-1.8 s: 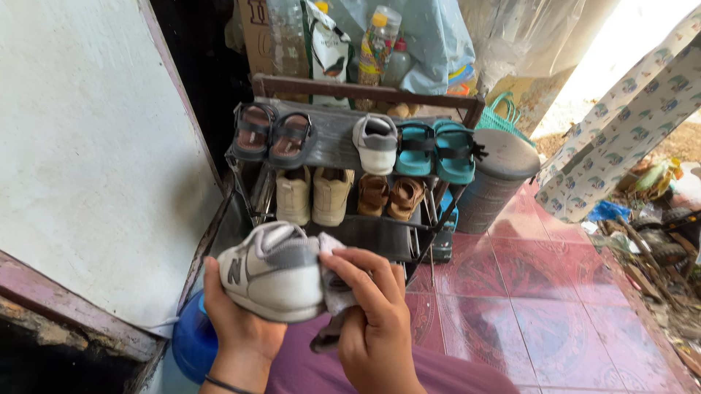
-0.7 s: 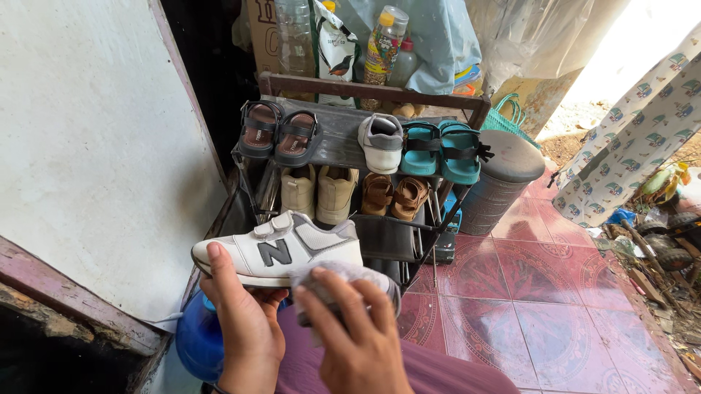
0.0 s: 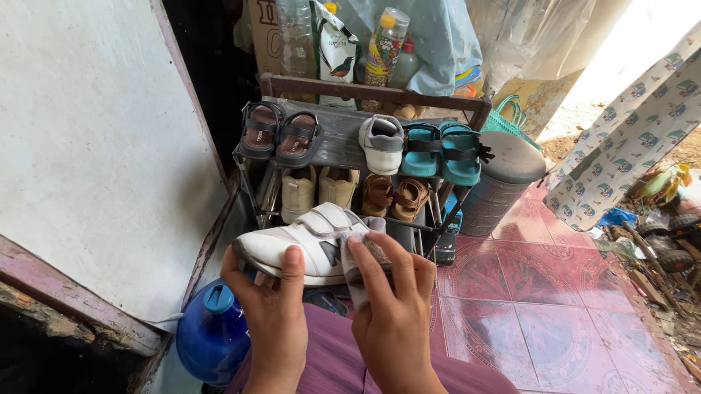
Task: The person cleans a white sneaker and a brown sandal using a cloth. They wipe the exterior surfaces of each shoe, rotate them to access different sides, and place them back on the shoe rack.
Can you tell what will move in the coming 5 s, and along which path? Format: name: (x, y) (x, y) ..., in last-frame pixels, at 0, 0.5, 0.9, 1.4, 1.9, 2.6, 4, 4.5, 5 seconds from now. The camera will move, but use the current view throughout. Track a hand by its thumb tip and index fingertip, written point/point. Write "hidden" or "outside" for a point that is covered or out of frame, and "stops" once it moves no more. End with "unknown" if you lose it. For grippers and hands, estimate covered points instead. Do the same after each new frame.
white sneaker with grey heel: (307, 246) (301, 240) (289, 233) (292, 232) (295, 236) (310, 243) (322, 318) (330, 317) (334, 312)
grey-white cleaning cloth: (356, 263) (345, 264) (345, 293) (351, 283) (372, 276) (347, 274) (331, 249) (349, 257) (379, 251)
left hand: (291, 252)/(246, 237) (305, 262)/(237, 235) (287, 255)/(218, 228) (274, 242)/(223, 229) (279, 245)/(231, 238) (301, 252)/(248, 240) (262, 257)/(315, 234) (275, 248)/(326, 250) (287, 251)/(339, 266)
right hand: (377, 298)/(355, 245) (362, 296)/(342, 250) (358, 312)/(330, 279) (368, 305)/(342, 260) (384, 305)/(360, 254) (362, 305)/(339, 264) (350, 291)/(319, 256) (370, 282)/(335, 250) (404, 265)/(373, 221)

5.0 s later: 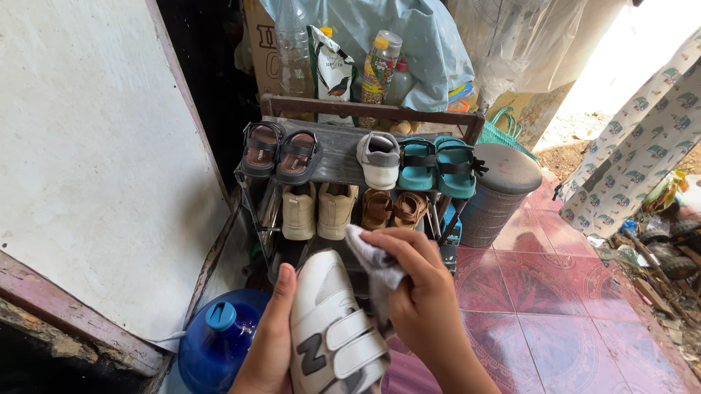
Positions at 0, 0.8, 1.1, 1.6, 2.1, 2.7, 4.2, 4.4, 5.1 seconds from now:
white sneaker with grey heel: (334, 328) (262, 329) (274, 323) (266, 320) (269, 318) (252, 306) (257, 292) (266, 281) (278, 273)
grey-white cleaning cloth: (376, 266) (335, 348) (336, 326) (333, 339) (335, 332) (319, 333) (334, 311) (332, 306) (364, 302)
left hand: (287, 268)/(338, 282) (244, 270)/(293, 270) (243, 279)/(281, 270) (241, 288)/(269, 272) (260, 288)/(280, 274) (229, 284)/(256, 264) (202, 285)/(255, 265) (237, 271)/(260, 268) (233, 270)/(258, 267)
right hand: (400, 279)/(369, 237) (359, 348)/(324, 324) (347, 343)/(326, 303) (353, 349)/(325, 314) (355, 349)/(328, 310) (334, 354)/(312, 324) (354, 350)/(322, 307) (341, 341)/(310, 311) (372, 316)/(360, 290)

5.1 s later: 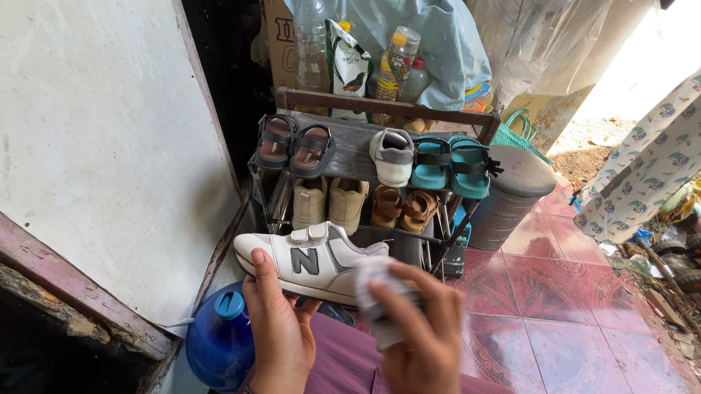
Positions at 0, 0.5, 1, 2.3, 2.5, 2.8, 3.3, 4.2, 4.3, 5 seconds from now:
white sneaker with grey heel: (310, 263) (319, 285) (350, 253) (351, 155) stops
brown strap sandal: (386, 206) (386, 206) (386, 206) (386, 206) (386, 206) (321, 266) (338, 278) (321, 292) (313, 289) (337, 270)
grey-white cleaning cloth: (381, 298) (400, 340) (382, 329) (404, 341) (383, 351) (381, 364) (391, 344) (374, 349) (385, 320) (404, 243)
left hand: (253, 259)/(274, 258) (252, 255)/(300, 242) (306, 221)/(352, 222) (356, 293)/(351, 273) (338, 280)/(337, 246) (322, 269)/(322, 263) (337, 295)/(337, 289) (291, 270)/(340, 266) (286, 269)/(332, 263) (318, 237)/(357, 238)
right hand: (388, 312)/(378, 285) (414, 343)/(404, 316) (389, 337)/(381, 318) (416, 341)/(421, 319) (395, 354)/(393, 331) (384, 360)/(382, 336) (405, 334)/(409, 313) (379, 320)/(375, 296) (389, 312)/(388, 286) (420, 261)/(398, 233)

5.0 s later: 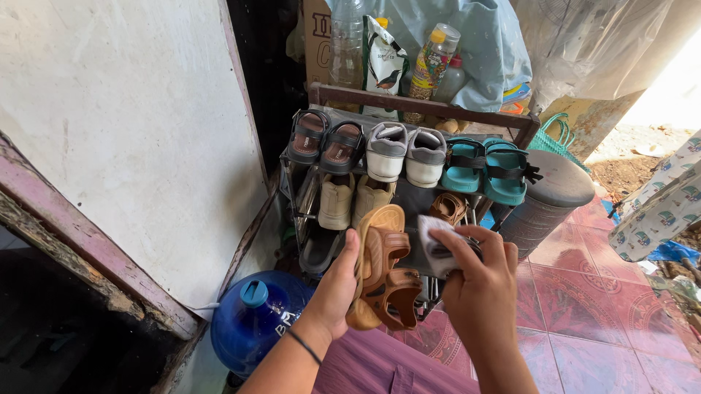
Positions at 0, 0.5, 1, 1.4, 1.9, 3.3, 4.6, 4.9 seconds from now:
brown strap sandal: (386, 269) (389, 255) (409, 261) (424, 281) (453, 280) (480, 293) (388, 230) (409, 220)
grey-white cleaning cloth: (439, 245) (435, 220) (438, 240) (459, 245) (434, 250) (452, 259) (398, 286) (405, 281)
left hand: (350, 232)/(388, 236) (376, 202)/(409, 208) (385, 215)/(416, 220) (381, 241)/(413, 246) (378, 241)/(412, 245) (382, 258)/(413, 275) (306, 223)/(343, 208) (334, 232)/(336, 216)
right hand: (455, 265)/(434, 234) (456, 247)/(425, 209) (463, 269)/(435, 229) (474, 269)/(456, 235) (457, 272)/(438, 238) (461, 271)/(443, 250) (413, 305)/(394, 271) (418, 306)/(390, 269)

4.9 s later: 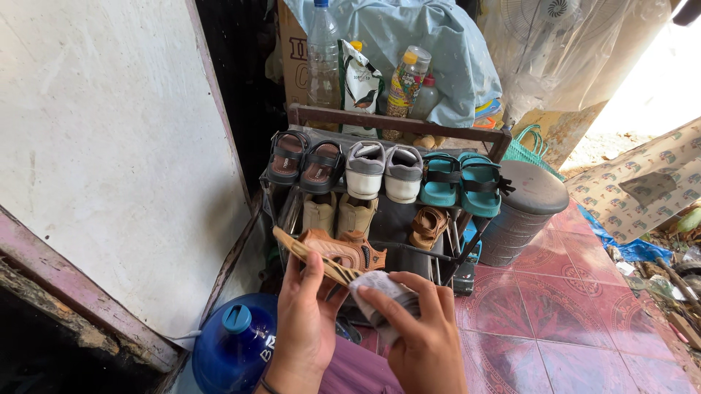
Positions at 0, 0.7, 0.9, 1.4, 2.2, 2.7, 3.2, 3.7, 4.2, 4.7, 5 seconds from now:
brown strap sandal: (332, 259) (327, 267) (337, 269) (323, 264) (322, 266) (316, 282) (307, 277) (316, 277) (313, 279) (298, 273) (317, 275)
grey-white cleaning cloth: (381, 301) (412, 295) (389, 274) (397, 281) (386, 282) (357, 292) (350, 316) (362, 316) (361, 308) (387, 305) (360, 291)
left hand: (309, 255)/(313, 238) (314, 275)/(292, 254) (343, 289)/(309, 249) (319, 278)/(289, 241) (283, 265)/(314, 247) (280, 267)/(319, 250) (266, 268)/(311, 250) (269, 268)/(309, 250) (272, 269)/(314, 255) (258, 257)/(289, 240) (291, 259)/(322, 242)
right hand: (396, 325)/(365, 290) (428, 316)/(404, 273) (404, 305)/(385, 265) (417, 307)/(396, 266) (407, 309)/(385, 263) (371, 320)/(348, 280) (367, 335)/(347, 305) (375, 331)/(350, 297) (358, 328)/(341, 300) (397, 318)/(378, 298) (382, 317)/(357, 287)

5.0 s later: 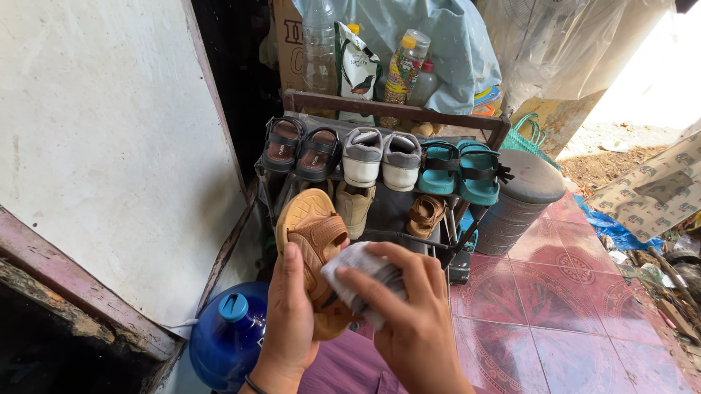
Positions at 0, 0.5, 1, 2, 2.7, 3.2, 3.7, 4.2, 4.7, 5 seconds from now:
brown strap sandal: (315, 260) (336, 271) (336, 280) (330, 292) (307, 269) (293, 273) (295, 267) (295, 265) (312, 250) (305, 256)
grey-white cleaning cloth: (359, 277) (359, 276) (362, 277) (370, 279) (332, 297) (364, 294) (285, 334) (341, 301) (340, 297) (408, 292)
left hand: (289, 245)/(320, 227) (310, 259)/(347, 254) (310, 262)/(344, 252) (287, 259)/(335, 259) (276, 251)/(326, 253) (251, 259)/(296, 244) (253, 259)/(297, 245) (253, 253)/(297, 235) (261, 239)/(304, 223) (255, 240)/(282, 225)
right hand: (381, 303)/(356, 273) (373, 300)/(357, 266) (379, 299)/(357, 268) (396, 306)/(366, 261) (354, 321)/(339, 272) (376, 298)/(369, 258) (297, 358)/(277, 330) (362, 327)/(337, 290) (367, 323)/(340, 291) (416, 306)/(407, 265)

